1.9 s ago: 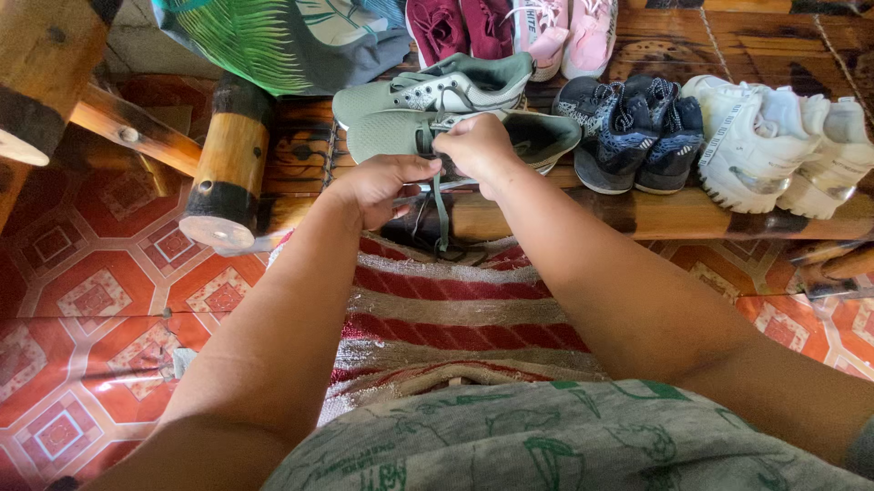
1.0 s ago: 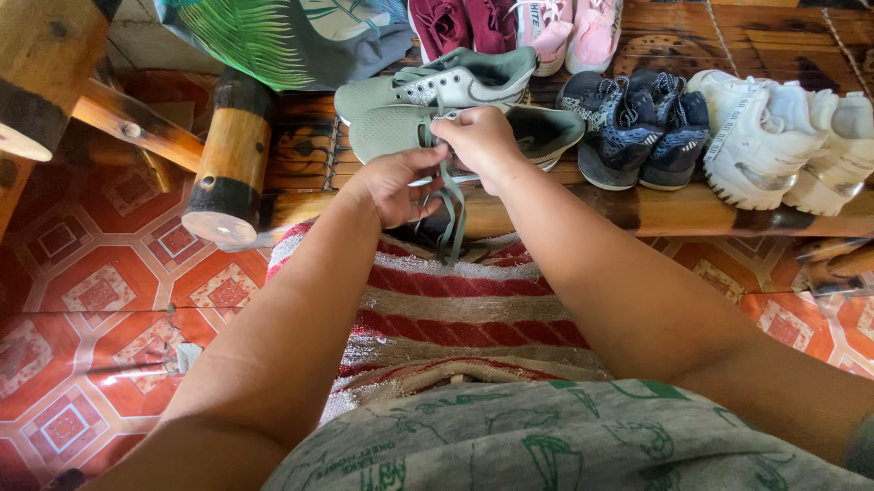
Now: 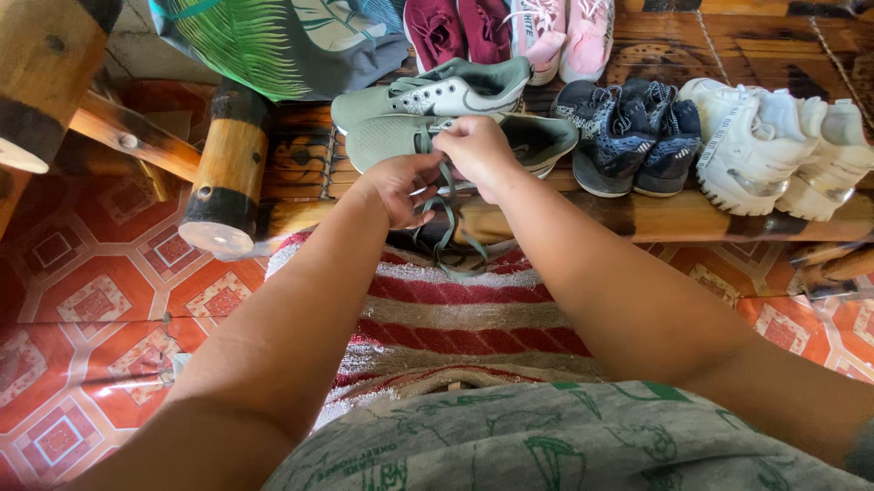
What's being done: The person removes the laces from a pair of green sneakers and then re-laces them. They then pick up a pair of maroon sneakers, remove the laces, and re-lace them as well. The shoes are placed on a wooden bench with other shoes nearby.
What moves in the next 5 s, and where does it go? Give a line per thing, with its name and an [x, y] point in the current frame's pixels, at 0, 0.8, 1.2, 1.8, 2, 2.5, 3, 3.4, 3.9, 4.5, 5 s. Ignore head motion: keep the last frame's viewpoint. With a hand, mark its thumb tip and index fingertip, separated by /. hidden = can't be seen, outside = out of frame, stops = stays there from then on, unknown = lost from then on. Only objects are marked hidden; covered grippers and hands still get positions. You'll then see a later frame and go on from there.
green shoelace: [445, 200] [439, 202] [438, 204] [443, 203] [442, 196] [436, 188] [437, 182] [431, 175] stops
left hand: [441, 152]/[437, 162] [423, 153]/[419, 145] [431, 154]/[427, 147] [425, 128]/[426, 126] [428, 145]/[428, 135] [432, 145]/[426, 144] [425, 128]/[427, 126] [431, 150]/[426, 148] [421, 124]/[424, 125] [431, 142]/[425, 150] [425, 128]/[429, 126]
right hand: [435, 141]/[439, 149] [438, 151]/[443, 152] [433, 127]/[437, 127] [433, 150]/[437, 148] [431, 139]/[436, 137] [437, 132]/[433, 123] [440, 145]/[433, 142] [436, 126]/[436, 126] [431, 151]/[432, 146] [436, 130]/[433, 124] [432, 149]/[434, 145]

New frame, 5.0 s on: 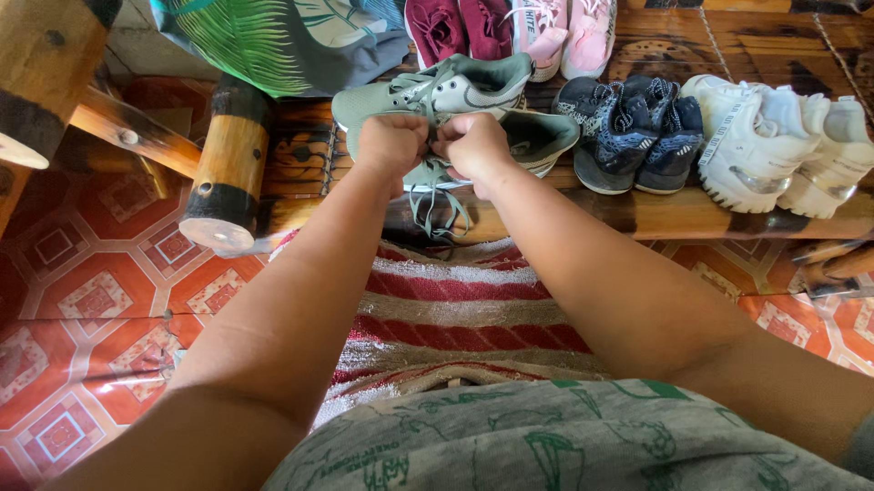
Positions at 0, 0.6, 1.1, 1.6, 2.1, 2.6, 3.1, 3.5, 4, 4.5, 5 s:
left hand: [427, 126]/[431, 124] [434, 141]/[429, 138] [429, 138]/[433, 128] [442, 137]/[444, 134] [438, 137]/[438, 140] [431, 142]/[442, 127] [440, 136]/[432, 138] [435, 119]/[425, 139] [434, 147]/[432, 141] [433, 129]/[427, 139] [439, 150]/[437, 137]
right hand: [434, 147]/[435, 143] [441, 133]/[437, 119] [436, 141]/[437, 141] [444, 124]/[449, 129] [439, 134]/[439, 131] [439, 140]/[441, 142] [447, 134]/[441, 120] [434, 146]/[439, 148] [437, 126]/[443, 129] [431, 146]/[435, 146] [443, 124]/[445, 128]

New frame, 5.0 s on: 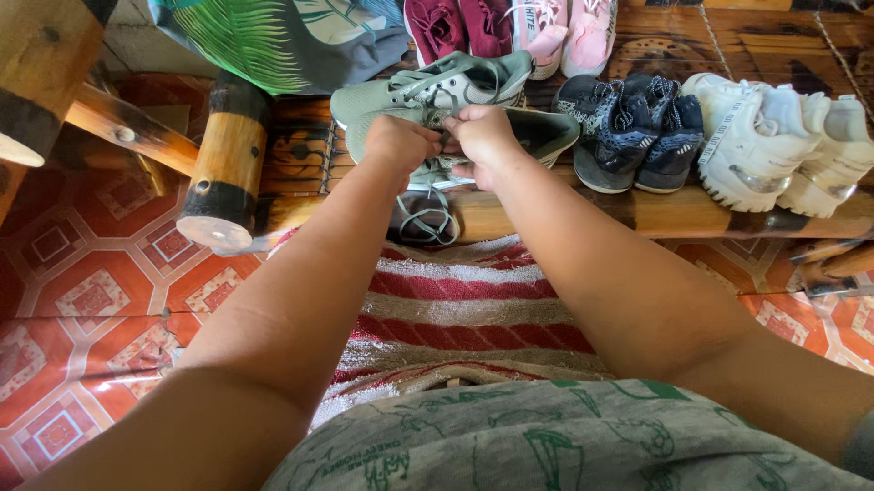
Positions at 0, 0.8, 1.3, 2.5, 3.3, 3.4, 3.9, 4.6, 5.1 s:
green shoelace: [432, 169] [429, 170] [423, 177] [430, 229] [420, 179] [420, 178] [427, 167] [423, 158] [430, 172]
left hand: [439, 149]/[437, 135] [426, 139]/[426, 124] [410, 151]/[409, 149] [441, 152]/[427, 155] [415, 164]/[422, 158] [417, 147]/[425, 152] [419, 144]/[423, 146] [424, 137]/[424, 144] [425, 137]/[429, 143]
right hand: [444, 122]/[446, 126] [443, 129]/[444, 135] [453, 125]/[453, 122] [470, 156]/[465, 150] [437, 149]/[438, 151] [429, 153]/[429, 155] [437, 147]/[432, 152] [433, 155]/[436, 157] [436, 147]/[432, 158]

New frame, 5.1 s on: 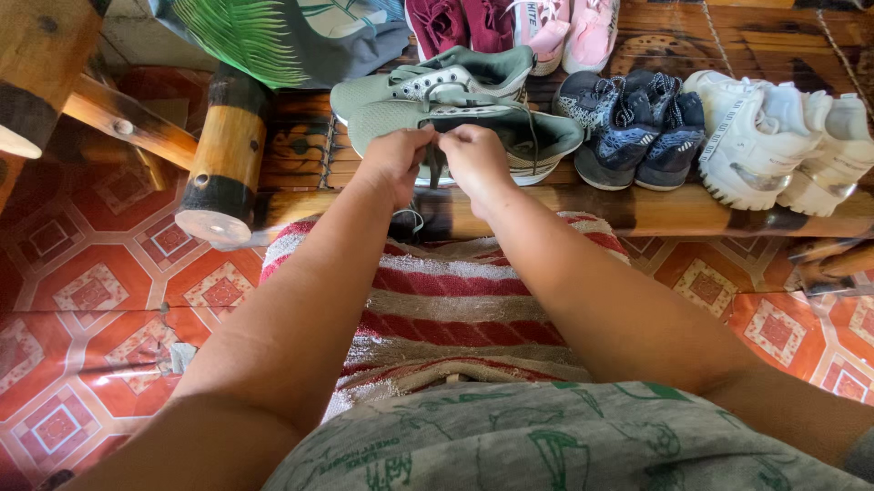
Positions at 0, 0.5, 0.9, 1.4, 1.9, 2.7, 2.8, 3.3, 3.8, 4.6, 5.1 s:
green shoelace: [433, 161] [434, 176] [431, 185] [432, 182] [436, 178] [435, 175] [435, 174] [440, 182] [437, 178] [429, 176] [429, 184]
left hand: [429, 127]/[433, 133] [429, 145]/[432, 155] [427, 131]/[433, 135] [438, 139]/[445, 138] [421, 123]/[435, 134] [442, 139]/[451, 138] [445, 146]/[451, 142] [431, 129]/[436, 138] [437, 126]/[439, 139] [427, 130]/[442, 145] [433, 137]/[441, 151]
right hand: [440, 136]/[436, 148] [442, 133]/[447, 141] [432, 150]/[433, 166] [439, 126]/[440, 138] [444, 135]/[443, 133] [450, 124]/[443, 132] [446, 129]/[444, 135] [442, 138]/[442, 141] [450, 119]/[459, 136] [440, 134]/[438, 138] [441, 138]/[446, 151]

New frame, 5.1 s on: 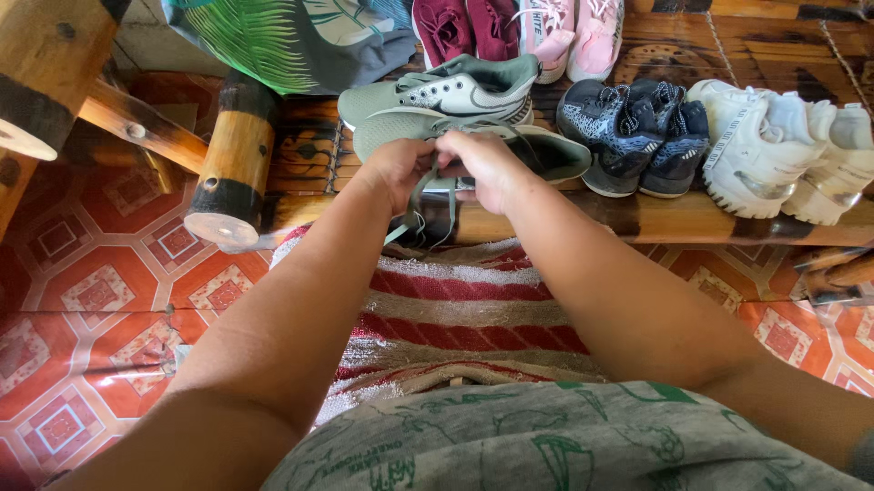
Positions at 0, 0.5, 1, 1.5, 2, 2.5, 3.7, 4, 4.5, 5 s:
green shoelace: [429, 188] [436, 194] [444, 188] [434, 181] [447, 184] [447, 182] [432, 206] [433, 206] [425, 209] [443, 207]
left hand: [433, 143]/[441, 156] [439, 152]/[445, 161] [433, 131]/[435, 143] [437, 133]/[436, 141] [430, 125]/[440, 142] [431, 131]/[434, 143] [430, 181]/[418, 180] [420, 175]/[407, 165] [427, 151]/[425, 165] [442, 158]/[449, 171]
right hand: [441, 143]/[446, 156] [440, 136]/[442, 144] [433, 143]/[431, 146] [443, 123]/[440, 141] [446, 133]/[445, 138] [447, 121]/[441, 139] [439, 162]/[452, 163] [432, 153]/[442, 158] [427, 173]/[428, 180] [436, 144]/[439, 152]

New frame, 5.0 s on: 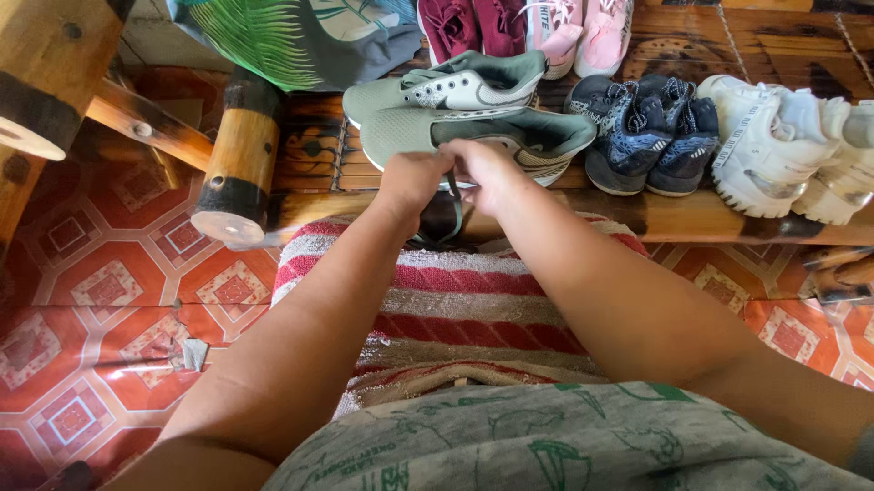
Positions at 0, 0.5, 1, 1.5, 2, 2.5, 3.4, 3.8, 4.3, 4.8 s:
green shoelace: [448, 205] [448, 198] [438, 207] [444, 185] [443, 211] [459, 207] [452, 210] [465, 207] [473, 214] [463, 207]
left hand: [448, 155]/[455, 168] [430, 149]/[432, 157] [445, 170]/[446, 178] [430, 147]/[433, 154] [444, 166]/[447, 173] [427, 151]/[431, 160] [421, 145]/[434, 164] [436, 151]/[437, 162] [439, 156]/[445, 170] [428, 139]/[428, 160]
right hand: [442, 140]/[445, 148] [440, 156]/[444, 163] [443, 152]/[444, 161] [443, 146]/[449, 160] [438, 148]/[444, 158] [448, 152]/[441, 160] [441, 150]/[437, 160] [442, 144]/[434, 167] [443, 146]/[438, 160] [430, 130]/[429, 129]

